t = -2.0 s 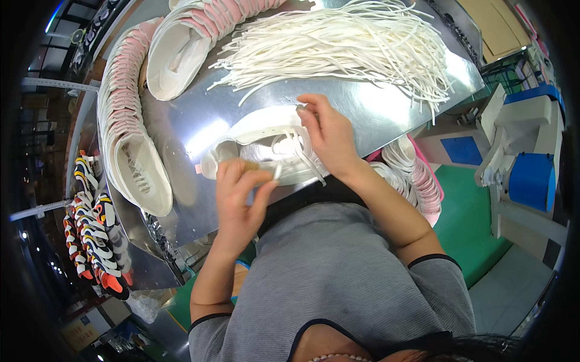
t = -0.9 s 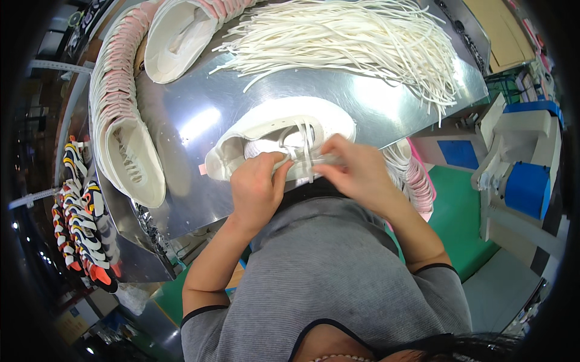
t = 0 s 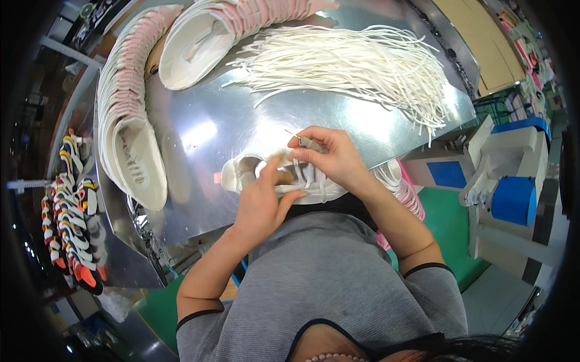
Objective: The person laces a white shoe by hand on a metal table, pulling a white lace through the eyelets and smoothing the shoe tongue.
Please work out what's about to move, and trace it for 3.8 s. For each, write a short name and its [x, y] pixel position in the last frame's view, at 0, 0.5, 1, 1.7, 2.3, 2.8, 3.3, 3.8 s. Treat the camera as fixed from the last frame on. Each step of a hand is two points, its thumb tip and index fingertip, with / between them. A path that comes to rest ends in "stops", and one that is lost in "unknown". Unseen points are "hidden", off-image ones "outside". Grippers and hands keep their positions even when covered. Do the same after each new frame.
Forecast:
white shoe upper: [283, 172] [279, 173] [287, 157] [286, 158] [289, 154] [287, 160] [288, 161] [293, 154]
metal lacing hook tool: [306, 142] [311, 159] [289, 174] [310, 152] [295, 158] [307, 160] [310, 163] [291, 165]
left hand: [300, 191]/[288, 163] [287, 169]/[276, 154] [285, 173]/[279, 152] [283, 165]/[272, 140] [285, 177]/[283, 151] [285, 172]/[275, 152] [283, 176]/[275, 155] [283, 176]/[279, 153]
right hand: [294, 151]/[291, 143] [309, 165]/[311, 155] [292, 167]/[295, 159] [314, 154]/[318, 152] [299, 162]/[305, 155] [311, 163]/[316, 160] [315, 165]/[321, 163] [293, 166]/[299, 155]

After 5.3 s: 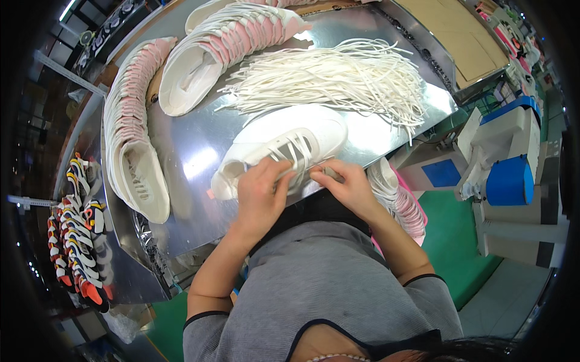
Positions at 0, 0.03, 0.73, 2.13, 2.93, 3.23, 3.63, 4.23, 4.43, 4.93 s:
white shoe upper: [279, 149] [279, 147] [272, 159] [278, 159] [277, 161] [271, 170] [275, 170] [274, 172] [271, 177] [269, 180]
metal lacing hook tool: [322, 169] [322, 167] [301, 152] [314, 178] [278, 178] [293, 169] [321, 134] [323, 150] [302, 151] [302, 169]
white shoelace: [295, 154] [295, 153] [285, 155] [297, 159] [292, 165] [290, 187] [291, 174] stops
left hand: [289, 173]/[285, 165] [290, 174]/[287, 166] [283, 173]/[279, 163] [294, 177]/[284, 174] [285, 191]/[284, 188] [287, 194]/[285, 189] [291, 194]/[287, 190] [287, 194]/[282, 176] [278, 176]/[264, 158] [281, 176]/[267, 158]
right hand: [314, 181]/[317, 179] [310, 177]/[313, 176] [294, 160]/[294, 150] [315, 183]/[318, 179] [299, 180]/[290, 168] [290, 177]/[286, 167] [308, 131]/[303, 125] [304, 154]/[301, 151] [288, 163]/[286, 161] [302, 168]/[306, 165]

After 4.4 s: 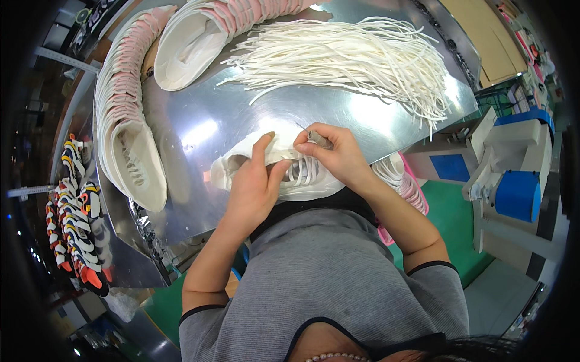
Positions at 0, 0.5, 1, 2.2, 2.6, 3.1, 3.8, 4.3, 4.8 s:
white shoe upper: [279, 165] [277, 167] [282, 157] [292, 162] [293, 144] [286, 152] [289, 148] stops
metal lacing hook tool: [316, 138] [315, 157] [287, 157] [321, 180] [328, 180] [316, 168] [312, 173] stops
white shoelace: [303, 170] [303, 170] [303, 170] [303, 170] [303, 170] [299, 150] stops
left hand: [288, 165]/[272, 142] [290, 163]/[275, 142] [285, 169]/[279, 143] [289, 157]/[288, 140] [288, 152]/[279, 128] [289, 179]/[281, 163] [293, 175]/[284, 161] [292, 175]/[290, 162] [293, 177]/[290, 164]
right hand: [300, 150]/[298, 147] [316, 158]/[319, 153] [297, 167]/[299, 155] [306, 194]/[300, 189] [316, 183]/[310, 172] [298, 172]/[301, 169] [313, 179]/[317, 175] [310, 177]/[307, 170] [313, 179]/[308, 172]

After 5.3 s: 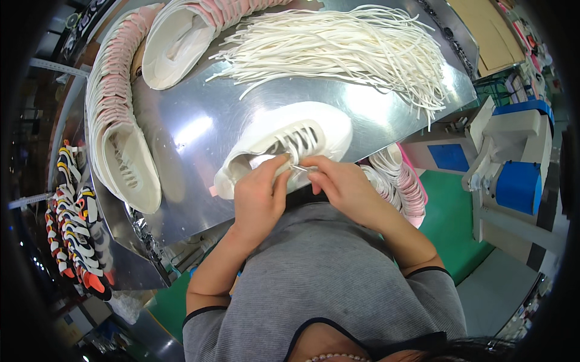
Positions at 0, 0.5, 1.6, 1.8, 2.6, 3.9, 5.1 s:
white shoe upper: [285, 144] [285, 144] [283, 162] [281, 162] [268, 168] [126, 179] [130, 175]
white shoe upper: [176, 48] [176, 48] [176, 48] [176, 48] [176, 48] [176, 48] [229, 164]
metal lacing hook tool: [306, 168] [308, 170] [316, 125] [322, 121] [338, 194] [255, 77] [281, 114]
white shoelace: [297, 145] [295, 143] [307, 163] [307, 163] [297, 203] hidden [125, 178]
white shoelace: hidden hidden hidden hidden hidden [244, 91] [302, 82]
left hand: [288, 174]/[286, 159] [287, 171]/[283, 157] [293, 195]/[292, 180] [276, 199]/[279, 183] [255, 216]/[255, 206] [135, 149]/[125, 141] [302, 183]/[309, 169]
right hand: [310, 175]/[306, 165] [311, 174]/[312, 172] [314, 138]/[317, 131] [316, 129]/[319, 119] [319, 184]/[318, 174] [256, 82]/[247, 76] [287, 113]/[284, 106]

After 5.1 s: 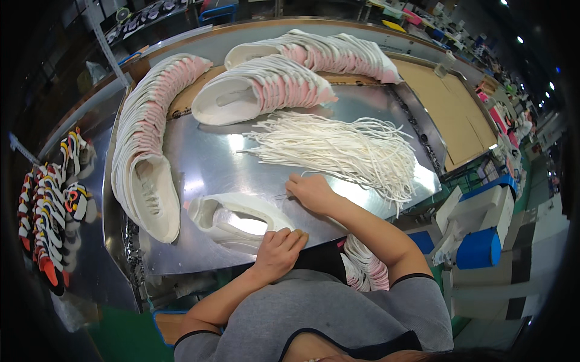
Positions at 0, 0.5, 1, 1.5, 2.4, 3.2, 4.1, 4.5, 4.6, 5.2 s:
white shoe upper: [240, 222] [249, 217] [245, 219] [250, 210] [254, 219] [257, 226] [252, 200] [229, 149] [272, 189] [282, 216]
metal lacing hook tool: [289, 194] [287, 214] [283, 202] [291, 217] [283, 219] [316, 200] [288, 214] [330, 275] [339, 280] [311, 203]
white shoelace: [310, 173] [336, 209] [330, 207] [277, 210] [279, 229] [288, 237] [272, 201] [263, 209] [309, 239] [304, 222]
left hand: [298, 247]/[306, 237] [231, 222]/[225, 213] [254, 206]/[262, 209] [259, 208]/[270, 206] [269, 220]/[270, 216] [267, 231]/[272, 228] [256, 225]/[255, 215] [224, 189]/[220, 177] [263, 211]/[261, 198] [284, 230]/[286, 219]
right hand: [293, 194]/[292, 188] [270, 221]/[265, 217] [273, 204]/[270, 199] [277, 219]/[275, 222] [288, 223]/[288, 219] [300, 208]/[302, 195] [275, 218]/[277, 214] [318, 281]/[322, 276] [328, 285]/[328, 282] [303, 207]/[304, 201]

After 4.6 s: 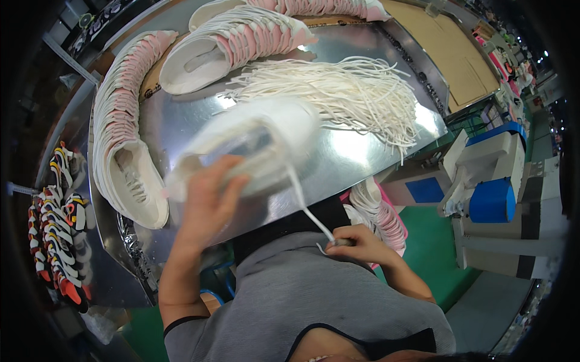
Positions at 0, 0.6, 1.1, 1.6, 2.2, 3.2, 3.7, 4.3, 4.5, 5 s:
white shoe upper: [245, 149] [267, 177] [266, 177] [275, 176] [260, 173] [260, 167] [271, 162] [279, 161] stops
metal lacing hook tool: [341, 243] [296, 158] [306, 173] [298, 192] [325, 154] [322, 163] [332, 159] [302, 166] [349, 170] [313, 152]
white shoelace: [301, 199] [291, 181] [289, 174] [290, 184] [291, 192] [280, 188] [258, 169] [276, 162] [281, 161] [305, 170]
left hand: [239, 177]/[235, 163] [269, 194]/[270, 180] [282, 182]/[273, 182] [277, 191]/[275, 184] [273, 203]/[278, 188] [254, 180]/[254, 180] [207, 186]/[207, 183] [259, 145]/[257, 141] [243, 150]/[241, 146] [291, 149]/[291, 145]
right hand: [328, 250]/[329, 246] [288, 164]/[288, 156] [301, 176]/[304, 170] [299, 194]/[303, 191] [308, 166]/[317, 149] [302, 167]/[308, 155] [317, 164]/[328, 148] [297, 173]/[302, 165] [333, 175]/[337, 170] [298, 154]/[297, 149]

